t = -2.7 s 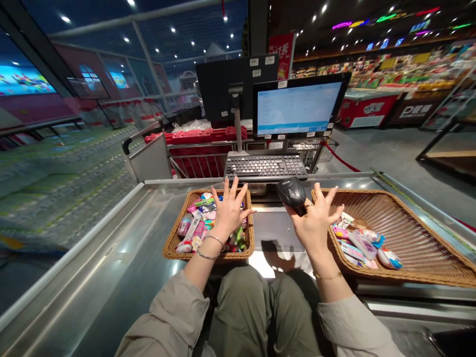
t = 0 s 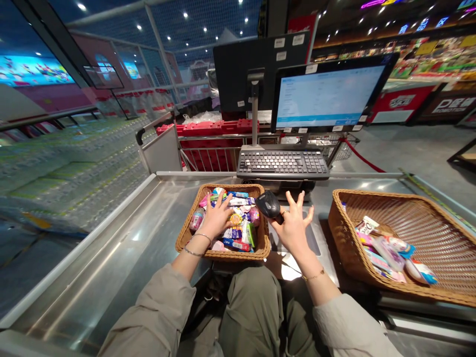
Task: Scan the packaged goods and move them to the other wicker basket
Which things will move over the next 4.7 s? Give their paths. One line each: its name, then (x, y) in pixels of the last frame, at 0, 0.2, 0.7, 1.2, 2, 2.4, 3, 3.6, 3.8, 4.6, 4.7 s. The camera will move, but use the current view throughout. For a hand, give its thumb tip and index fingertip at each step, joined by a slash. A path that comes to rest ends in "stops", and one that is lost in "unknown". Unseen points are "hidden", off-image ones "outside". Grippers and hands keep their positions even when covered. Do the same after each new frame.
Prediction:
black handheld barcode scanner: (269, 205) (268, 205) (269, 206) (265, 210) (267, 210) (267, 208) (268, 208) (270, 207) (271, 207) (291, 203) (295, 202)
round yellow lollipop: (235, 219) (236, 218) (239, 213) (244, 203) (252, 198) (253, 198) (254, 198) (254, 197) (255, 197) (267, 194) (269, 194)
left hand: (232, 222)/(233, 214) (230, 220)/(230, 218) (232, 215)/(232, 217) (232, 204)/(236, 205) (242, 196)/(244, 197) (243, 196)/(246, 196) (242, 195)/(246, 196) (243, 195)/(247, 196) (244, 195)/(248, 197) (255, 193)/(257, 195) (258, 193)/(260, 194)
right hand: (272, 216)/(273, 212) (273, 216)/(274, 212) (273, 217)/(274, 213) (272, 221)/(270, 214) (277, 220)/(274, 213) (279, 219)/(275, 213) (279, 220)/(275, 213) (280, 219)/(277, 212) (281, 220)/(278, 213) (301, 219)/(297, 210) (304, 218)/(301, 210)

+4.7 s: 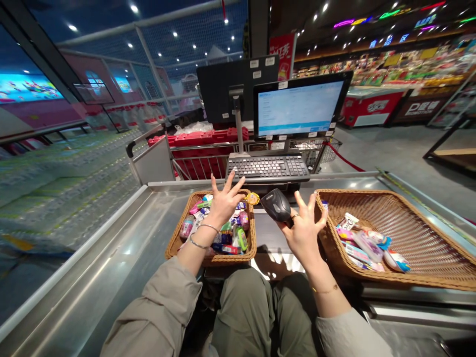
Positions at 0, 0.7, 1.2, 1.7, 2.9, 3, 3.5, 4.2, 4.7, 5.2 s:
black handheld barcode scanner: (276, 204) (303, 201) (321, 203) (343, 205) (371, 208) (360, 205) (314, 200) (274, 207) (263, 211) (259, 212)
round yellow lollipop: (253, 198) (272, 195) (289, 195) (308, 197) hidden hidden hidden hidden hidden hidden
left hand: (242, 198)/(245, 199) (265, 196)/(263, 196) (279, 195)/(277, 195) (298, 195)/(295, 195) (318, 204)/(318, 186) (309, 204)/(308, 186) (263, 207)/(263, 191) (234, 220)/(234, 202) (218, 225)/(216, 206) (207, 226)/(205, 210)
right hand: (285, 218)/(282, 211) (308, 220)/(307, 213) (322, 220)/(322, 213) (335, 215)/(344, 211) (357, 216)/(370, 214) (348, 215)/(360, 211) (312, 212)/(315, 207) (277, 219)/(278, 217) (267, 222)/(269, 219) (262, 223)/(263, 221)

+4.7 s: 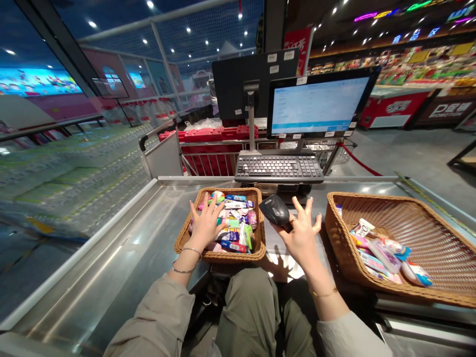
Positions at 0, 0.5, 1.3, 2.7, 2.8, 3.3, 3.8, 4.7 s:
long white and blue candy stick pack: hidden hidden (207, 228) (228, 221) (229, 222) (230, 224) (232, 220) (244, 202)
left hand: (226, 221)/(225, 203) (216, 222)/(214, 206) (213, 216)/(208, 214) (227, 226)/(227, 213) (226, 229)/(225, 214) (222, 232)/(223, 226) (224, 229)/(225, 225) (235, 211)/(234, 208)

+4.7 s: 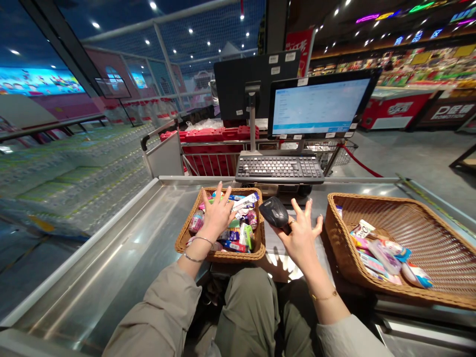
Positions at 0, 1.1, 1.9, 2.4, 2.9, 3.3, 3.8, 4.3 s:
black handheld barcode scanner: (274, 212) (276, 211) (276, 211) (277, 211) (278, 210) (281, 209) (286, 207) (295, 206)
long white and blue candy stick pack: (244, 202) (257, 195) (258, 194) (259, 193) (259, 193) (259, 192) (263, 190) (269, 188)
left hand: (236, 210)/(235, 208) (247, 204)/(247, 200) (249, 203)/(248, 200) (249, 203)/(249, 199) (250, 202)/(249, 199) (250, 202)/(249, 198) (253, 201)/(251, 196) (260, 199)/(259, 193)
right hand: (278, 224)/(279, 222) (280, 223)/(281, 220) (279, 223)/(281, 220) (279, 223)/(281, 219) (280, 222)/(282, 220) (284, 222)/(285, 217) (290, 221)/(290, 216) (299, 221)/(298, 215)

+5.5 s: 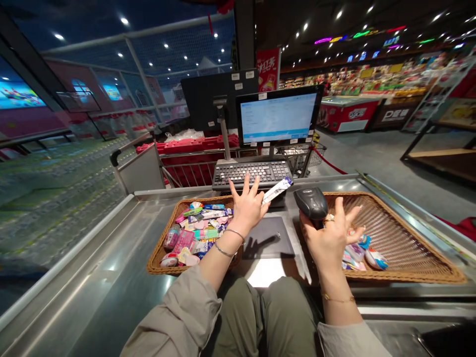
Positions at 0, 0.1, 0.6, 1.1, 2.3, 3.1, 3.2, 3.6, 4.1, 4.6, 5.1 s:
black handheld barcode scanner: (311, 203) (315, 202) (328, 205) (357, 209) (296, 203) (242, 214) stops
long white and blue candy stick pack: (277, 189) (280, 189) (294, 189) (322, 189) hidden (311, 219) stops
left hand: (269, 202)/(265, 198) (272, 202)/(268, 198) (288, 201)/(283, 198) (318, 203)/(310, 200) (261, 216)/(251, 194) (200, 227)/(195, 207) (196, 224)/(192, 206) (191, 218)/(193, 203) (194, 218)/(194, 216) (195, 222)/(199, 213) (197, 217)/(198, 213)
right hand: (305, 215)/(310, 214) (307, 214)/(314, 213) (319, 214)/(326, 213) (340, 216)/(358, 213) (292, 215)/(297, 212) (244, 225)/(248, 223) (243, 225)/(247, 223) (240, 225)/(245, 224) (239, 224)/(244, 223) (241, 224)/(245, 223) (243, 224)/(246, 222)

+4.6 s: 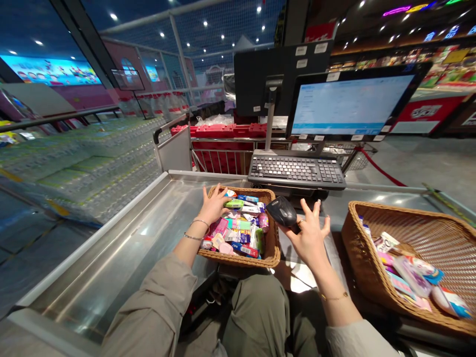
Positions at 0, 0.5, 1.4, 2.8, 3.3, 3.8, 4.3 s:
small green candy pack: (234, 204) (237, 200) (247, 196) (257, 194) (258, 193) (259, 193) hidden
left hand: (229, 209)/(232, 201) (233, 205)/(233, 201) (244, 200)/(242, 198) (252, 199)/(253, 194) stops

